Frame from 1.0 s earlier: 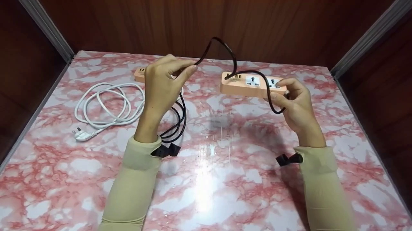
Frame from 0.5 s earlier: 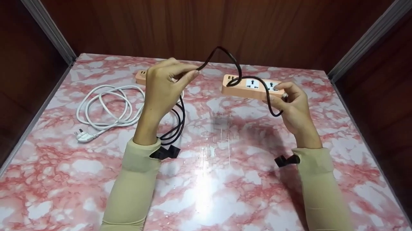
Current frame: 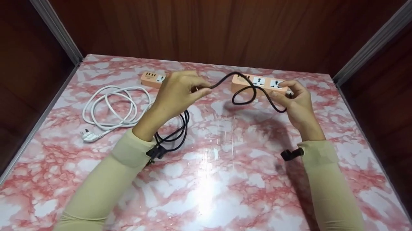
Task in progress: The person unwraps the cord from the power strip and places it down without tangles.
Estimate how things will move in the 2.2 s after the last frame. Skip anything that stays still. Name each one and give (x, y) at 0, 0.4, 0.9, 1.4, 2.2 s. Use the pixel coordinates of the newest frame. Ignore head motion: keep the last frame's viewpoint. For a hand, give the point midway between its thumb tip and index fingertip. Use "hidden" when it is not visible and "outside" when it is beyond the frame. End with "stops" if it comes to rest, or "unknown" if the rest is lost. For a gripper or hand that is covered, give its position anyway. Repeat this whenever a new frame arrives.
peach power strip with black cord: (259, 85) (254, 83) (244, 89) (242, 92) (238, 93)
black power cord: (225, 78) (221, 92) (215, 104) (212, 109) (221, 129)
left hand: (214, 88) (211, 100) (204, 112) (202, 125) (212, 136)
right hand: (277, 87) (270, 85) (258, 88) (256, 91) (253, 92)

